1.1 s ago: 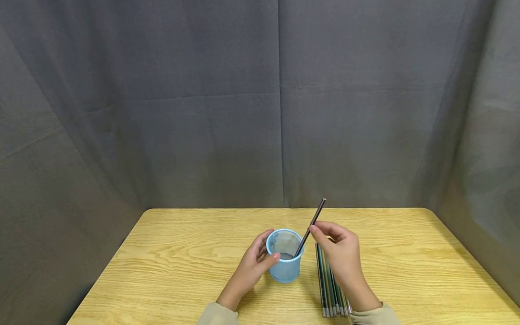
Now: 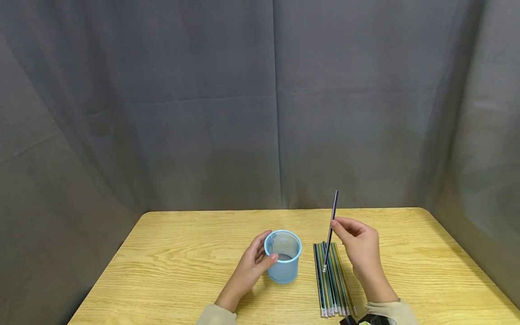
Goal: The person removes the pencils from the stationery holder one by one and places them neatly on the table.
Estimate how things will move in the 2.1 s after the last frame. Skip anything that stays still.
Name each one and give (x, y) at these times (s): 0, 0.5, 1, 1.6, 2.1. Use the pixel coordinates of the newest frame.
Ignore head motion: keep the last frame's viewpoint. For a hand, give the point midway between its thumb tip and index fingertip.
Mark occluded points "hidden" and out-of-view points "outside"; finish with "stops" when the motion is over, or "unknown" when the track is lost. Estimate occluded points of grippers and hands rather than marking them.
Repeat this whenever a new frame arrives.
dark purple pencil: (331, 231) (337, 236) (341, 244) (346, 255) (349, 264)
right hand: (329, 217) (334, 221) (336, 227) (341, 238) (342, 247)

